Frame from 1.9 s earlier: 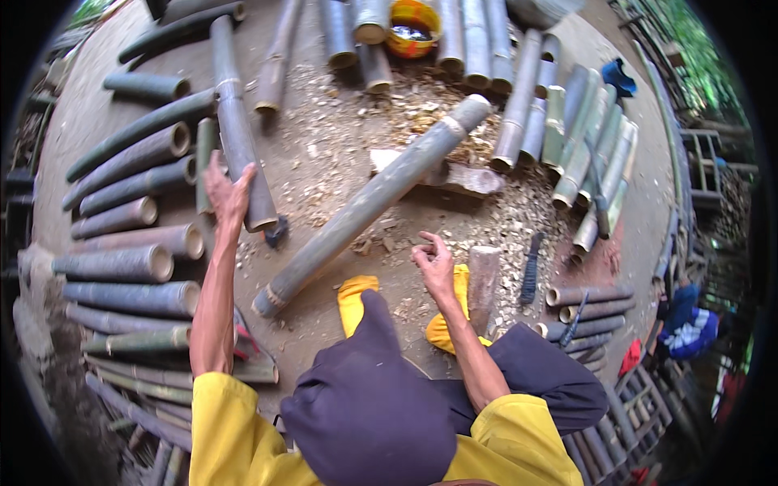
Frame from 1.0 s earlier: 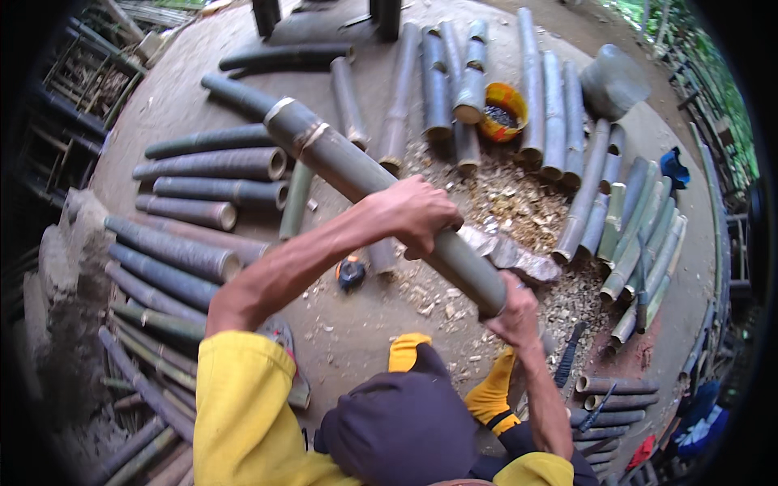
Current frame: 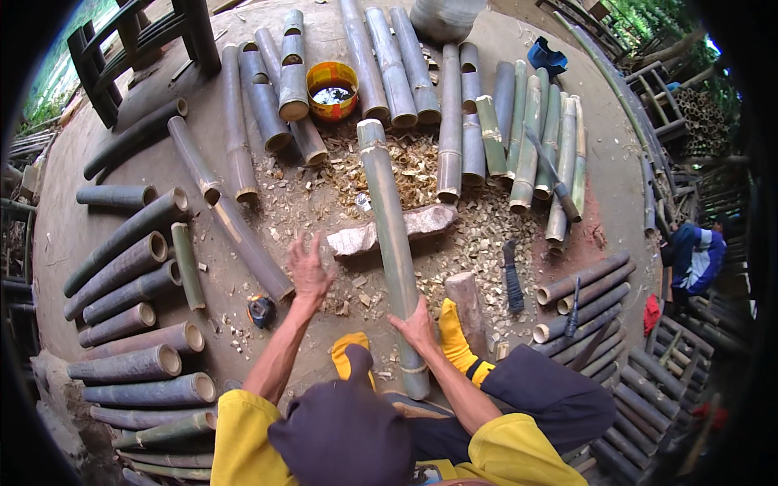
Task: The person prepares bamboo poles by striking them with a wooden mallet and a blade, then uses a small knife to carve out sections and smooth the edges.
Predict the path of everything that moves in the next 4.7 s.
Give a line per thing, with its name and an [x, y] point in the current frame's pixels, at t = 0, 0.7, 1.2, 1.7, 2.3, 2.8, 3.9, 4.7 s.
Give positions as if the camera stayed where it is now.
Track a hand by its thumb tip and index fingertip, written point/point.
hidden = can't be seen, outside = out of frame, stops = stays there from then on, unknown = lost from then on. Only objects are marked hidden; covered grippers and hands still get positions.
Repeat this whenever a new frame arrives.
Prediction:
green bamboo pole: [394, 255] [398, 247] [398, 247] [381, 233] [397, 232] [389, 239] stops
long-bladed machete: [552, 174] [552, 174] [552, 174] [542, 172] [491, 229] [341, 199] [346, 248] [341, 248]
wooden log mallet: [467, 310] [467, 310] [467, 310] [467, 310] [467, 310] [467, 315] [443, 268] [421, 197]
left hand: [333, 272]/[321, 237] [256, 265]/[252, 243] [287, 278]/[296, 254] [406, 278]/[381, 273] [418, 277]/[386, 260] [344, 267]/[330, 256] [312, 257]/[292, 262] [313, 256]/[293, 261]
right hand: [392, 318]/[417, 296] [603, 296]/[609, 278] [561, 244]/[577, 221] [541, 212]/[555, 204] [463, 304]/[479, 283] [457, 337]/[481, 311] [443, 294]/[460, 239] [428, 233]/[426, 160]

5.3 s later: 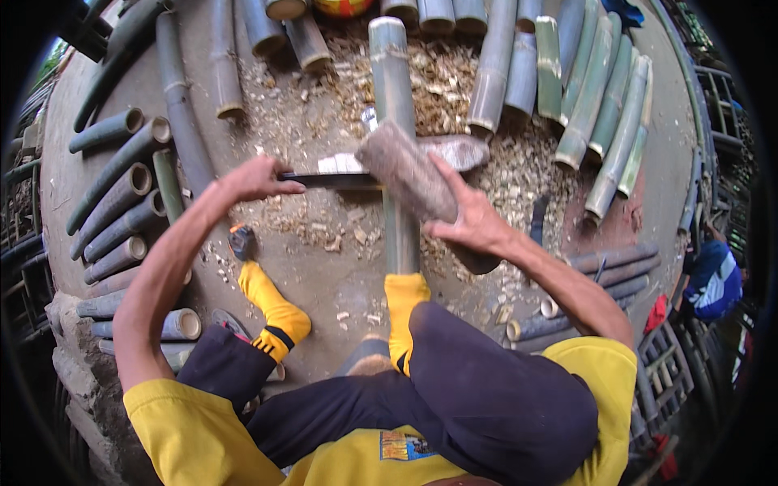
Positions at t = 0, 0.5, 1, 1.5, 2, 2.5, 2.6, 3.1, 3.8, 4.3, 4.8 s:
long-bladed machete: [319, 180] [324, 193] [328, 227] [328, 223] [326, 219] [326, 218] [327, 213] [325, 213] [329, 209] [334, 243] [329, 177]
wooden log mallet: [425, 194] [483, 249] [455, 256] [454, 251] [458, 243] [397, 357] [421, 325] [386, 346] [404, 307] [498, 251] [497, 242]
left hand: [300, 193]/[288, 187] [279, 215]/[272, 201] [281, 226]/[278, 220] [278, 220]/[278, 212] [278, 218]/[281, 207] [278, 214]/[284, 198] [277, 211]/[281, 197] [283, 208]/[280, 203] [282, 204]/[284, 196] [288, 267]/[283, 248] [278, 194]/[269, 183]
right hand: [433, 231]/[441, 153] [462, 265]/[499, 223] [443, 278]/[474, 243] [447, 273]/[476, 235] [461, 278]/[480, 234] [438, 306]/[407, 297] [441, 291]/[420, 280] [424, 309]/[401, 297] [444, 275]/[423, 249] [474, 282]/[507, 244] [479, 268]/[522, 216]

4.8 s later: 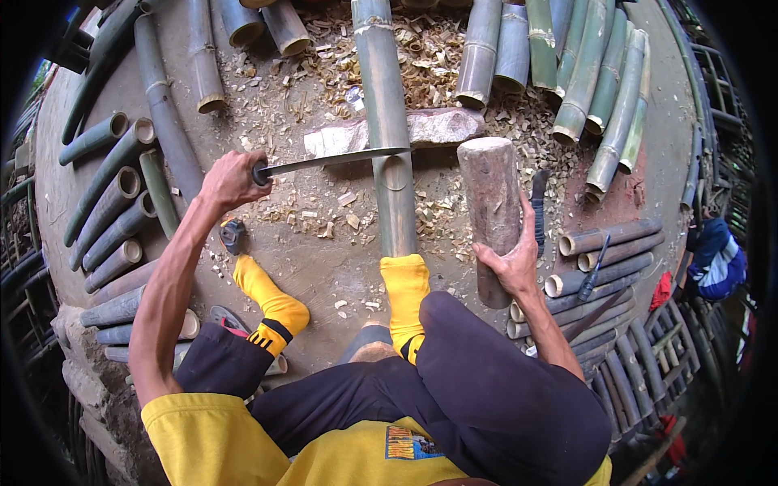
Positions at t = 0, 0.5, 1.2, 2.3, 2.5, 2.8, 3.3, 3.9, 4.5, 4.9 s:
long-bladed machete: [316, 162] [315, 157] [310, 166] [339, 239] [329, 183] [331, 204] [322, 206] [320, 201] [311, 142] [523, 191]
wooden log mallet: [494, 219] [425, 144] [527, 34] [479, 209] [480, 211] [483, 221] [468, 209] [414, 312] [434, 177] [479, 229]
left hand: [264, 184]/[255, 173] [264, 175]/[259, 165] [265, 181]/[262, 173] [288, 234]/[292, 227] [273, 192]/[272, 184] [274, 212]/[271, 200] [264, 212]/[265, 200] [260, 205]/[263, 192] [279, 185]/[278, 176] [459, 263]/[466, 215]
right hand: [477, 247]/[520, 191] [444, 185]/[439, 105] [454, 89]/outside [470, 229]/[507, 171] [470, 231]/[508, 174] [470, 234]/[512, 184] [459, 240]/[492, 181] [445, 269]/[416, 241] [433, 223]/[458, 174] [455, 259]/[487, 223]

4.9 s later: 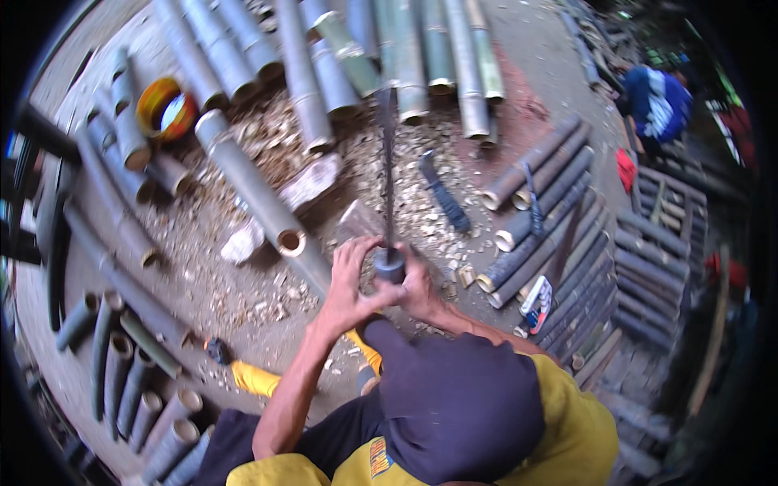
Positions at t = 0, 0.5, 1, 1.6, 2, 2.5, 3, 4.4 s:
long-bladed machete: [389, 194] [513, 138] [491, 163] stops
small curved knife with dark handle: [444, 193] [444, 193] [439, 184] [407, 255] [256, 181] [156, 102] [277, 198] [293, 183]
left hand: [380, 282]/[362, 242] [283, 294]/[275, 282] [307, 290]/[296, 281] [304, 277]/[296, 264] [301, 285]/[293, 277] [286, 289]/[282, 282] [310, 268]/[324, 241] [292, 233]/[301, 213]
right hand: [380, 280]/[391, 236] [483, 159]/[511, 159] [437, 196]/[448, 183] [405, 236]/[404, 223] [283, 185]/[280, 153] [170, 103]/[168, 92] [316, 217]/[285, 178] [321, 210]/[317, 209]

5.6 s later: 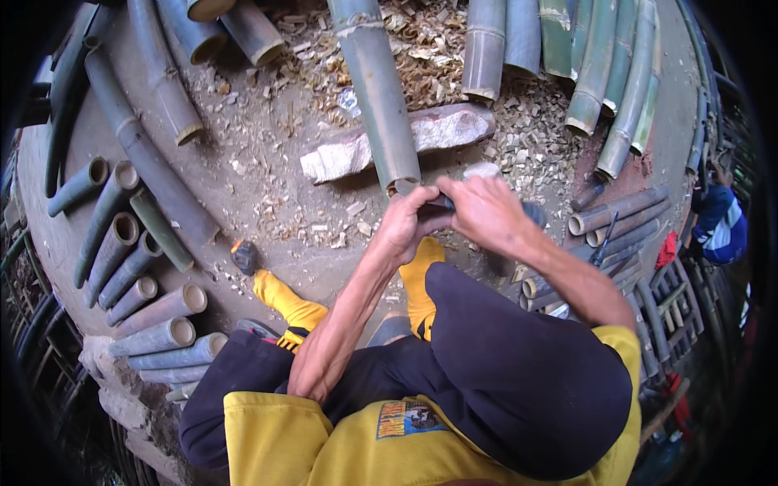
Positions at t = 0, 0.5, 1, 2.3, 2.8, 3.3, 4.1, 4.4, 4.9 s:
small curved knife with dark handle: [468, 204] [434, 186] [374, 245] [349, 245] [361, 258] [350, 244] [339, 201] [339, 230] [361, 252]
left hand: [429, 187]/[442, 190] [459, 255]/[442, 223] [379, 277]/[361, 261] [304, 259]/[305, 246] [338, 283]/[333, 268] [332, 276]/[324, 255] [292, 209]/[293, 196] [302, 244]/[304, 230] [362, 286]/[351, 271]
right hand: [453, 205]/[448, 191] [446, 229]/[452, 178] [375, 263]/[364, 256] [345, 262]/[326, 232] [366, 269]/[341, 253] [352, 255]/[339, 247] [342, 214]/[323, 189] [345, 240]/[328, 220] [360, 264]/[362, 260]

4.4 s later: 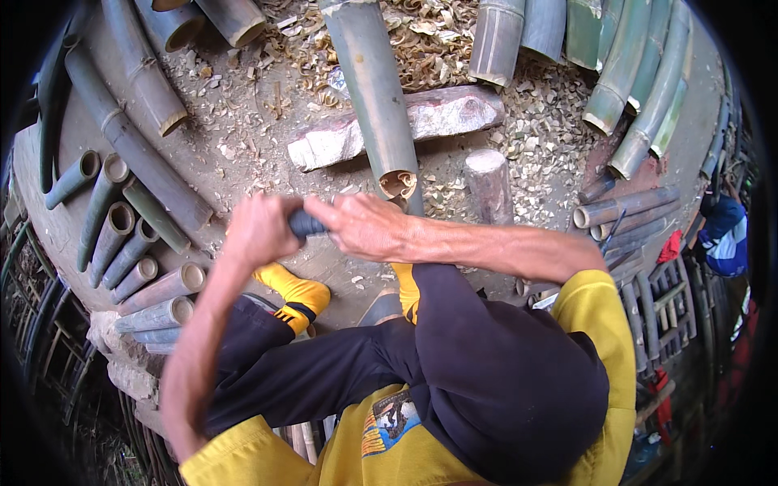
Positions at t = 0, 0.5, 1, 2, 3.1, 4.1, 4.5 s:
small curved knife with dark handle: [334, 219] [358, 238] [364, 158] [463, 193] [427, 110] [319, 189] [324, 189]
left hand: [297, 232]/[299, 217] [358, 271]/[347, 255] [309, 143]/[312, 130] [441, 182]/[461, 175] [389, 170]/[427, 147] [279, 199]/[283, 181] [274, 196]/[275, 182]
right hand: [341, 230]/[324, 210] [356, 253]/[358, 247] [353, 173]/[349, 141] [489, 183]/[450, 176] [429, 142]/[417, 133] [322, 216]/[315, 182] [321, 217]/[312, 176]

